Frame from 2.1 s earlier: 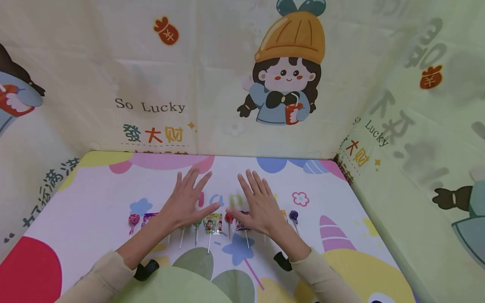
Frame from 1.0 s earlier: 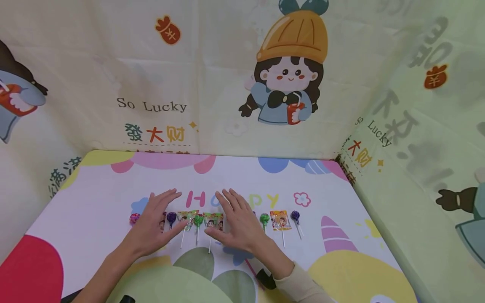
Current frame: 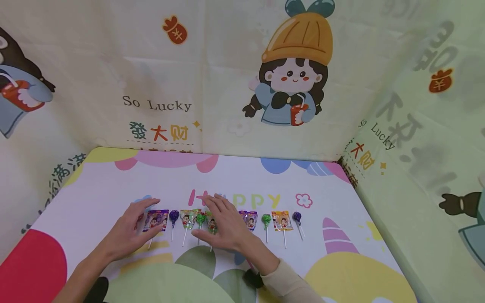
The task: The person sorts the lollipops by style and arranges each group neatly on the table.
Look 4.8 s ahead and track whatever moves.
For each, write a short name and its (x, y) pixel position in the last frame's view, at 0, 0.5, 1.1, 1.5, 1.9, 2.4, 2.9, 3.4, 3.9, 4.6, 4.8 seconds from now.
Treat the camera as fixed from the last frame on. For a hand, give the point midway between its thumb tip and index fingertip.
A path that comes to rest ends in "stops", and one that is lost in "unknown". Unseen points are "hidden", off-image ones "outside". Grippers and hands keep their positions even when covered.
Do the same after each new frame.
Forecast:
purple flat-wrapped lollipop: (156, 221) (156, 221) (156, 221) (156, 221) (156, 222) (157, 223) (156, 221) (156, 218) (164, 202) (173, 183) (174, 182)
left hand: (158, 217) (151, 219) (152, 222) (153, 224) (155, 226) (156, 227) (155, 225) (156, 222) (162, 203) (172, 185) (173, 184)
right hand: (196, 216) (188, 221) (185, 223) stops

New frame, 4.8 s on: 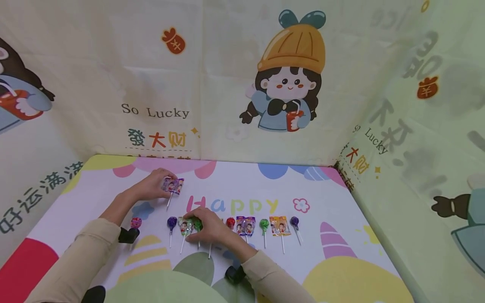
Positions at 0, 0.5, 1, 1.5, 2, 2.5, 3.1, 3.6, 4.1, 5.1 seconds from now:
green flat-wrapped lollipop: (187, 226) (187, 226) (188, 226) (187, 226) (187, 226) (190, 216) (193, 199) (190, 192) stops
right hand: (182, 231) (182, 231) (182, 231) (182, 231) (182, 230) (184, 221) (186, 204) (185, 195) stops

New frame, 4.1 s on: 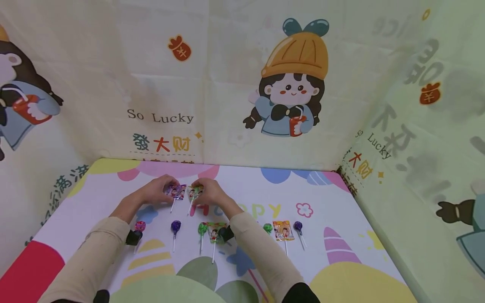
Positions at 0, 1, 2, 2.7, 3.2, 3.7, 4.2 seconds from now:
right hand: (190, 196) (190, 196) (193, 200) (200, 213) (204, 221) (209, 228) (213, 232)

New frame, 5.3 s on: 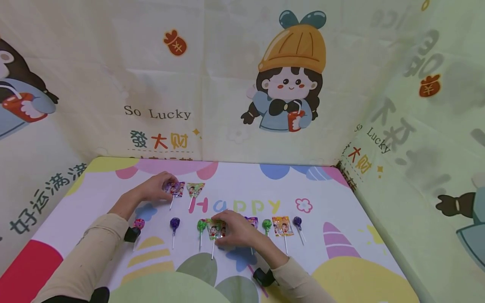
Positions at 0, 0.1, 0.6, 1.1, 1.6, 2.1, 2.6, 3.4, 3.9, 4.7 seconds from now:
right hand: (212, 234) (212, 234) (211, 234) (212, 232) (210, 234) (209, 234) (209, 235) (211, 234) (211, 234) (213, 224)

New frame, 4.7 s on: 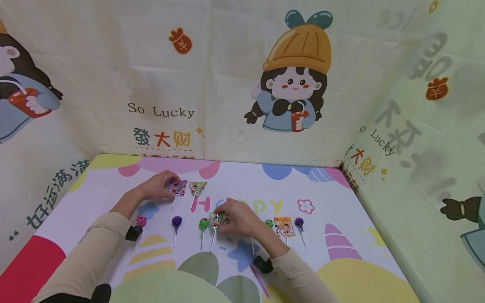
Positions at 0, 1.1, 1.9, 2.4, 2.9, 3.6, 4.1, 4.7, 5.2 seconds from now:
green flat-wrapped lollipop: (220, 220) (219, 196) (217, 192) stops
right hand: (215, 223) (213, 199) (213, 194) (212, 192) (213, 192) (212, 193) (213, 195) (217, 201) (220, 208)

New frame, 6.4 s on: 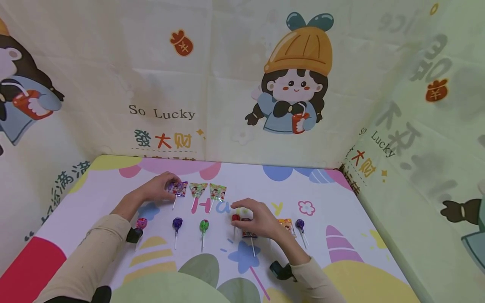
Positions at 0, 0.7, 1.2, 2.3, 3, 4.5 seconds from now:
purple flat-wrapped lollipop: (249, 230) (249, 230) (249, 230) (250, 228) (251, 228) (251, 215)
right hand: (231, 217) (244, 222) (250, 228) (249, 234) (249, 234) (251, 219)

